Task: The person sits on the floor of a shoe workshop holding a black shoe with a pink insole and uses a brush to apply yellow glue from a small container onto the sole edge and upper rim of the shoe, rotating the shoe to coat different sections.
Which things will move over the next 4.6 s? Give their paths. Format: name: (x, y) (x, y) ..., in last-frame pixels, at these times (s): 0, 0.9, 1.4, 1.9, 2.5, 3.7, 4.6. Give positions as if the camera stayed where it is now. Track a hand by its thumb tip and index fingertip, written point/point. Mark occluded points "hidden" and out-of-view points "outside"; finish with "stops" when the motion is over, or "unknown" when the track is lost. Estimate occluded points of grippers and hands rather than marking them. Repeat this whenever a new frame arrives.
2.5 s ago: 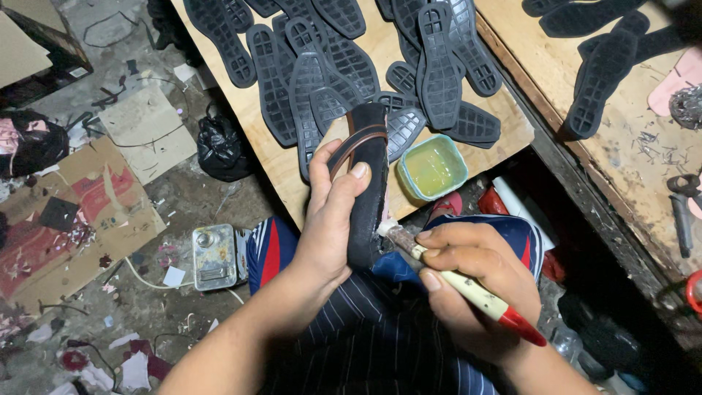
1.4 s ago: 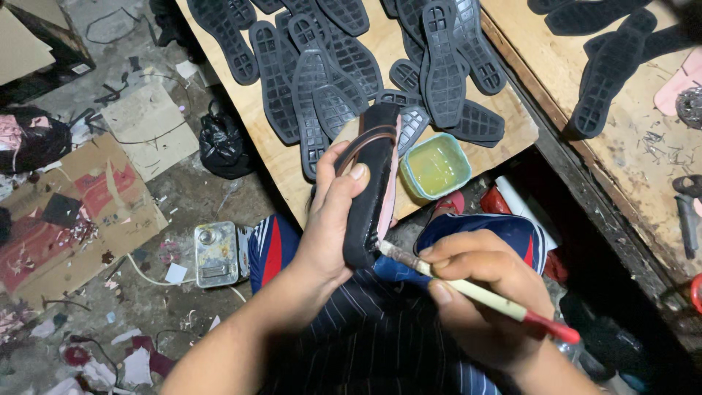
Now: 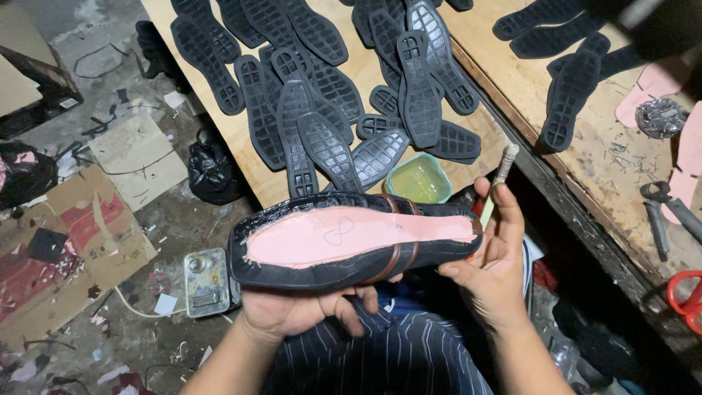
black shoe with pink insole: (353, 241) (299, 244) (311, 255) (320, 247) (354, 234) (361, 238) (361, 238)
glue brush with cream and red handle: (491, 197) (462, 187) (445, 186) (456, 195) (482, 275) (476, 268) (465, 277)
left hand: (283, 229)/(368, 237) (301, 286)/(306, 234) (325, 294)/(318, 222) (345, 283)/(325, 204) (368, 272)/(358, 194) (372, 264)/(360, 189) (370, 273)/(360, 194)
right hand: (443, 269)/(498, 186) (470, 194)/(474, 182) (439, 192)/(444, 183) (457, 201)/(452, 192) (471, 286)/(478, 267) (456, 277)/(462, 257) (437, 282)/(450, 264)

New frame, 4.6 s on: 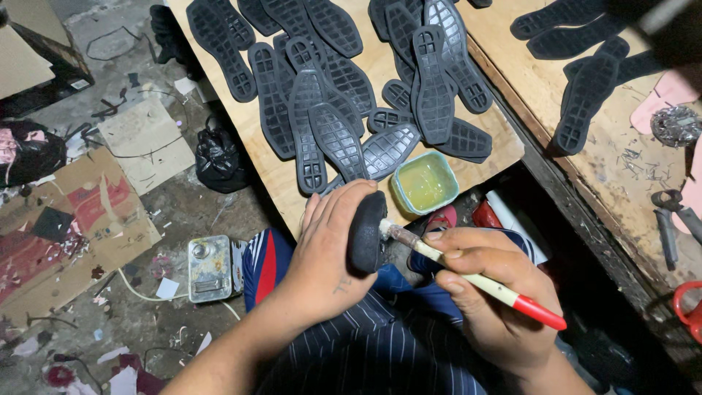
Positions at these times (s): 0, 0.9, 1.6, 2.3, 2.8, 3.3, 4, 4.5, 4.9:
glue brush with cream and red handle: (472, 274) (476, 277) (475, 300) (475, 287) (464, 293) (478, 296) (462, 298) (454, 299) (454, 295)
left hand: (374, 266)/(369, 187) (378, 266)/(373, 189) (375, 265)/(373, 191) (380, 262)/(378, 194) (383, 266)/(380, 200) (384, 273)/(382, 205) (378, 266)/(375, 195) (385, 265)/(379, 199) (392, 274)/(385, 214)
right hand: (443, 278)/(457, 260) (446, 276)/(461, 259) (447, 300)/(458, 282) (446, 288)/(459, 270) (438, 297)/(449, 279) (450, 295)/(461, 279) (437, 300)/(450, 284) (435, 300)/(438, 290) (435, 295)/(438, 284)

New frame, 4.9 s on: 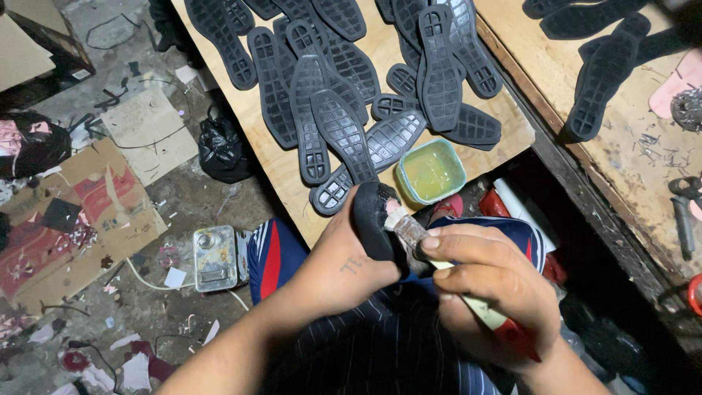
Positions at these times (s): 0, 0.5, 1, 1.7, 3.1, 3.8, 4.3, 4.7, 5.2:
glue brush with cream and red handle: (461, 287) (451, 287) (486, 248) (495, 254) (484, 276) (472, 283) (479, 289) (468, 279) (473, 279)
left hand: (397, 265)/(390, 204) (393, 265)/(386, 209) (399, 253)/(393, 189) (389, 238)/(381, 182) (380, 235)/(366, 171) (383, 236)/(364, 168) (375, 255)/(369, 177) stops
right hand: (441, 287)/(444, 276) (437, 292)/(438, 282) (475, 255)/(476, 235) (477, 256)/(483, 245) (454, 272)/(470, 254) (444, 280)/(455, 262) (445, 282)/(461, 266) (439, 276)/(453, 259) (443, 277)/(457, 259)

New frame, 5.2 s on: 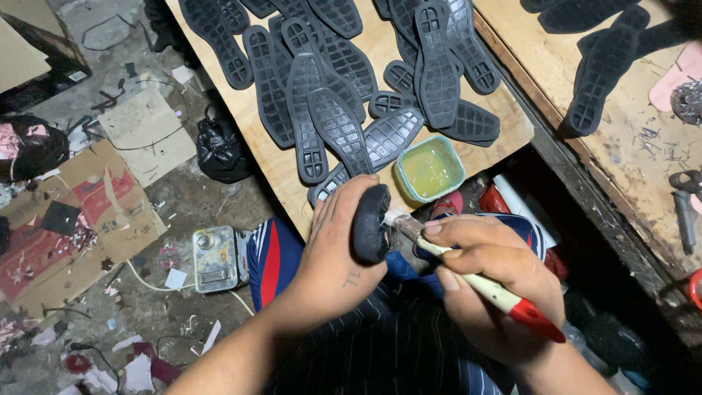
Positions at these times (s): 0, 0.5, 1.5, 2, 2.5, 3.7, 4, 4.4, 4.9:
black shoe with pink insole: (371, 223) (372, 222) (376, 220) (382, 223) (383, 224) (378, 220) (376, 220) (371, 219) (328, 224)
glue brush with cream and red handle: (473, 278) (466, 288) (478, 305) (486, 289) (486, 299) (457, 296) (455, 290) (445, 286) (453, 163)
left hand: (374, 255)/(370, 178) (373, 254)/(371, 178) (386, 250)/(383, 179) (397, 260)/(398, 188) (397, 264)/(397, 192) (406, 253)/(391, 201) (402, 258)/(391, 196) (392, 257)/(385, 200) (264, 184)/(308, 172)
right hand: (443, 276)/(456, 257) (434, 280)/(450, 267) (439, 294)/(459, 286) (452, 285)/(471, 275) (456, 286)/(472, 280) (430, 283)/(439, 280) (431, 279)/(439, 274) (428, 283)/(429, 268) (445, 168)/(451, 158)

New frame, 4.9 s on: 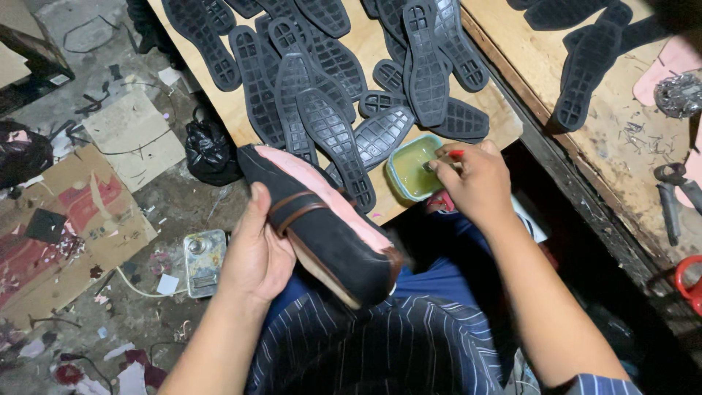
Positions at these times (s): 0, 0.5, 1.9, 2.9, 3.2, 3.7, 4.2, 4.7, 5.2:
black shoe with pink insole: (320, 225) (295, 214) (375, 217) (368, 222) (367, 224) (364, 221) (363, 219) (369, 220) (370, 220)
glue brush with cream and red handle: (444, 160) (468, 174) (555, 193) (547, 203) (531, 208) (503, 222) (517, 231) (509, 225) (503, 226)
left hand: (254, 186)/(298, 173) (246, 194)/(306, 188) (368, 267)/(373, 176) (359, 266)/(368, 178) (361, 266)/(370, 181) (359, 257)/(368, 178) (361, 259)/(367, 176) (368, 264)/(371, 177) (368, 260)/(371, 177)
right hand: (436, 166)/(442, 155) (461, 177)/(464, 173) (527, 189)/(547, 173) (509, 199)/(531, 187) (493, 206)/(515, 188) (472, 220)/(487, 199) (482, 222)/(503, 206) (478, 212)/(500, 196) (470, 213)/(493, 198)

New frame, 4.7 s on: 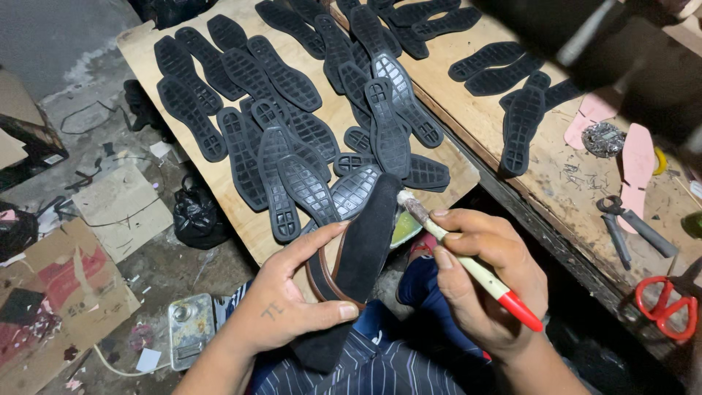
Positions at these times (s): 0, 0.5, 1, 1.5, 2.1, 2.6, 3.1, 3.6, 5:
glue brush with cream and red handle: (469, 262) (464, 263) (458, 269) (464, 254) (465, 259) (458, 252) (444, 272) (452, 254) (453, 283)
left hand: (351, 312)/(348, 229) (350, 308)/(348, 229) (347, 305)/(347, 228) (357, 301)/(351, 225) (353, 302)/(349, 228) (353, 298)/(348, 227) (350, 287)/(345, 224) (352, 295)/(350, 232) (341, 269)/(350, 223)
right hand: (442, 252)/(457, 237) (436, 254)/(452, 239) (431, 265)/(441, 248) (435, 252)/(446, 236) (439, 255)/(445, 238) (433, 250)/(441, 235) (424, 272)/(427, 255) (432, 256)/(435, 239) (429, 286)/(432, 271)

